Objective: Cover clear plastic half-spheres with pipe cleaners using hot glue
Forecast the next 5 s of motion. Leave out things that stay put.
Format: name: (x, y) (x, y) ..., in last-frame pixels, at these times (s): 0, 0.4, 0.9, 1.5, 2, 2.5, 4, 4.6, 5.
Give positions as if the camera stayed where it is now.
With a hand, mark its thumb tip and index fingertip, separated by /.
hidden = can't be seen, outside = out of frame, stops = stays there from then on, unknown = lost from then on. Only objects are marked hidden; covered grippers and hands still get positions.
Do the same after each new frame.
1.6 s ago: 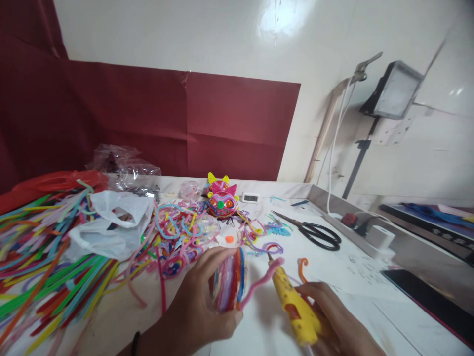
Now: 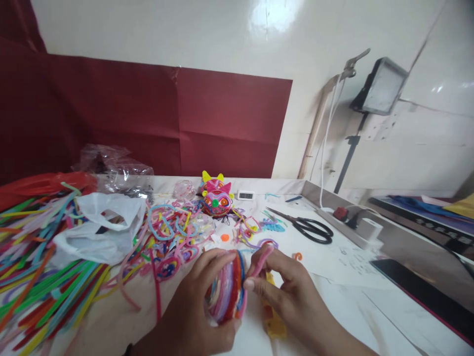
plastic half-sphere striped with pipe cleaners: (225, 287) (229, 286) (230, 286) (234, 290) (238, 293) (235, 294) (230, 289) stops
pink pipe cleaner: (251, 280) (252, 279) (254, 277) (259, 285) (260, 286) (259, 284) (254, 287) (252, 291) (255, 297)
left hand: (220, 311)/(235, 257) (222, 304)/(236, 258) (222, 309)/(235, 262) (221, 313)/(234, 267) (224, 323)/(242, 272) (228, 324)/(242, 269) (227, 313)/(235, 260) (225, 308)/(232, 265) (228, 314)/(228, 257)
right hand: (245, 279)/(251, 289) (244, 291)/(254, 289) (249, 298)/(259, 268) (257, 315)/(254, 292) (255, 315)/(253, 297) (253, 304)/(254, 294) (243, 327)/(245, 302) (241, 334)/(239, 310) outside/(246, 312)

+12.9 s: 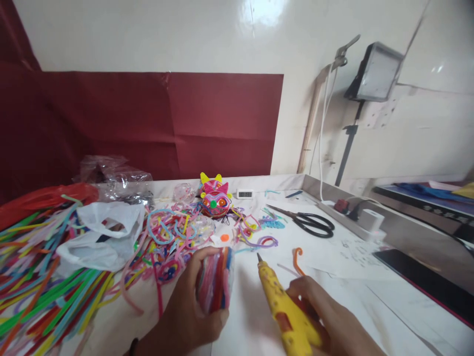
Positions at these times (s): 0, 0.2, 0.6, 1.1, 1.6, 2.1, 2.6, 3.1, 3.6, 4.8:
plastic half-sphere striped with pipe cleaners: (215, 282) (216, 283) (220, 286) (221, 287) (222, 288) (223, 290) (226, 289) (229, 293) (229, 296) (222, 288)
pink pipe cleaner: (228, 292) (232, 291) (238, 300) (241, 302) (243, 301) (245, 298) (247, 295) (250, 297) (250, 298) (241, 309)
yellow hot glue gun: (285, 311) (271, 304) stops
left hand: (213, 307)/(215, 254) (213, 300)/(214, 253) (221, 299)/(220, 258) (225, 304)/(223, 260) (224, 306)/(223, 261) (223, 307)/(225, 264) (223, 306)/(227, 268) (223, 319)/(230, 269) (227, 324)/(232, 268) (226, 306)/(219, 256)
right hand: (286, 323)/(281, 304) (284, 325)/(271, 298) (258, 314)/(258, 298) (246, 303)/(247, 312) (246, 290)/(250, 305) (243, 289)/(251, 303) (240, 301)/(255, 277) (253, 306)/(260, 277) (258, 309)/(262, 275) (234, 322)/(251, 316)

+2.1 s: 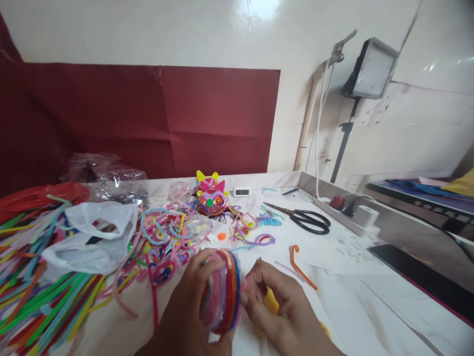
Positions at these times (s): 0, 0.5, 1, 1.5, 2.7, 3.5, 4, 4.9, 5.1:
pink pipe cleaner: (242, 300) (245, 296) (248, 298) (248, 299) (238, 311) hidden hidden hidden hidden
left hand: (220, 309)/(221, 265) (220, 307)/(224, 268) (220, 321)/(227, 270) (224, 325)/(229, 268) (224, 307)/(215, 256) (221, 309)/(216, 256) (222, 311)/(217, 255) (222, 308)/(218, 264) (221, 309)/(221, 265)
right hand: (240, 290)/(248, 304) (237, 304)/(252, 277) (250, 307)/(258, 276) (256, 310)/(260, 275) (232, 324)/(248, 317) (229, 328)/(249, 322) (228, 325)/(250, 321) (241, 312)/(236, 320) (240, 310)/(235, 322)

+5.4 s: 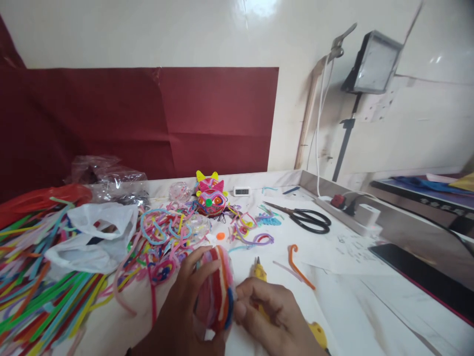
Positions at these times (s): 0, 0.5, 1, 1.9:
left hand: (217, 307)/(217, 264) (214, 316)/(217, 261) stops
right hand: (235, 305)/(230, 318) (237, 288)/(231, 317) (237, 291)/(232, 320) (230, 301)/(228, 310)

